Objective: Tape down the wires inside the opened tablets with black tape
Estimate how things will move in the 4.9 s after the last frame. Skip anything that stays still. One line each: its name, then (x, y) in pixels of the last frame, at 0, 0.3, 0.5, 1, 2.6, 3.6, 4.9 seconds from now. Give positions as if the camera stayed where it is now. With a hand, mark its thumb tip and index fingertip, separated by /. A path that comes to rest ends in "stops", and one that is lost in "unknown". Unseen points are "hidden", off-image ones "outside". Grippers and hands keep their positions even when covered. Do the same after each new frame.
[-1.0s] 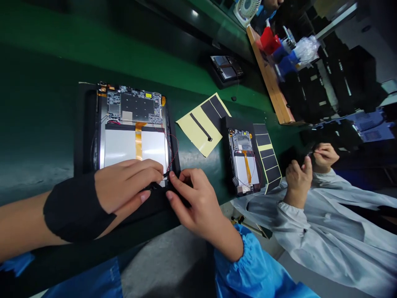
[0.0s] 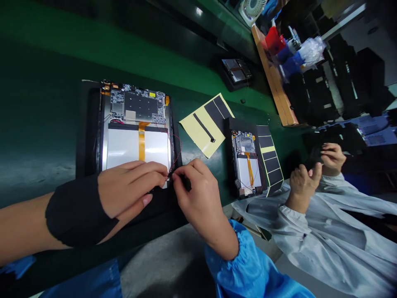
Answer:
left hand: (148, 187)/(165, 186) (149, 191)/(166, 189) (150, 191)/(165, 189) (149, 191)/(165, 189) (149, 191)/(164, 192) (147, 192)/(165, 188) (167, 160)/(178, 152)
right hand: (177, 174)/(172, 178) (177, 175)/(172, 178) (180, 175)/(171, 173) (178, 175)/(172, 178) (176, 173)/(170, 177) (173, 186)/(169, 171) (239, 179)/(233, 186)

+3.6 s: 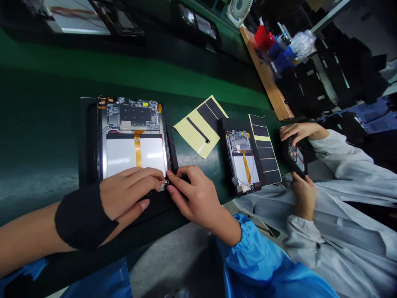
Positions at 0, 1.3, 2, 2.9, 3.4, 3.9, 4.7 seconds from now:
opened tablet in black tray: (132, 145) (132, 145) (132, 145) (132, 145) (132, 145) (132, 145) (137, 157)
left hand: (147, 195)/(163, 190) (163, 163)/(174, 155) (169, 142)/(165, 145) (168, 132)/(167, 137) (168, 133)/(164, 138) (167, 132)/(165, 137) (167, 129)/(164, 133)
right hand: (170, 188)/(166, 174) (228, 176)/(223, 183) (178, 180)/(169, 163) (168, 156)/(173, 157) (166, 150)/(168, 154) (165, 148)/(163, 142) (155, 186)/(158, 158)

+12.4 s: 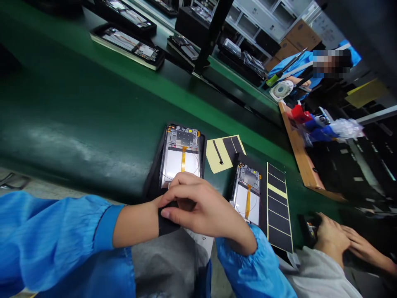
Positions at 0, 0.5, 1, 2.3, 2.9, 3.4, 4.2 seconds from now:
black tape strip: hidden (163, 212) (181, 169) (198, 184) (200, 184) (200, 186) (200, 182)
right hand: (160, 214)/(158, 213) (154, 203)/(161, 207) (187, 171)/(187, 170) (209, 190)/(201, 186) (209, 192)/(201, 187) (202, 188)/(198, 187) (199, 182)/(200, 187)

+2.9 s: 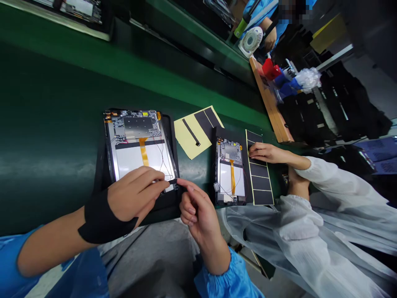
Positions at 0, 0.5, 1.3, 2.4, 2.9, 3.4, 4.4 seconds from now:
left hand: (152, 187)/(167, 186) (155, 184)/(166, 183) (162, 184)/(166, 184) (178, 164)/(174, 169) (185, 158)/(175, 163) (185, 152)/(177, 153) (178, 157)/(173, 159)
right hand: (187, 186)/(178, 181) (178, 184)/(175, 181) (174, 177)/(177, 181) (168, 196)/(166, 183) (150, 135)/(133, 145) (173, 177)/(164, 172) (172, 191)/(168, 178)

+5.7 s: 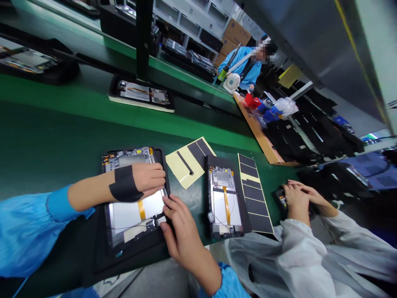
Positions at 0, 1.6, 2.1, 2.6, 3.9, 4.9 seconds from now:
small black tape piece: (191, 172) (192, 170) (191, 170) (199, 175) (186, 181) (166, 202)
right hand: (163, 228)/(157, 215) (194, 172)/(196, 172) (194, 174)/(195, 174) (198, 175)/(200, 175) (187, 186)/(189, 193) (167, 232)/(163, 233)

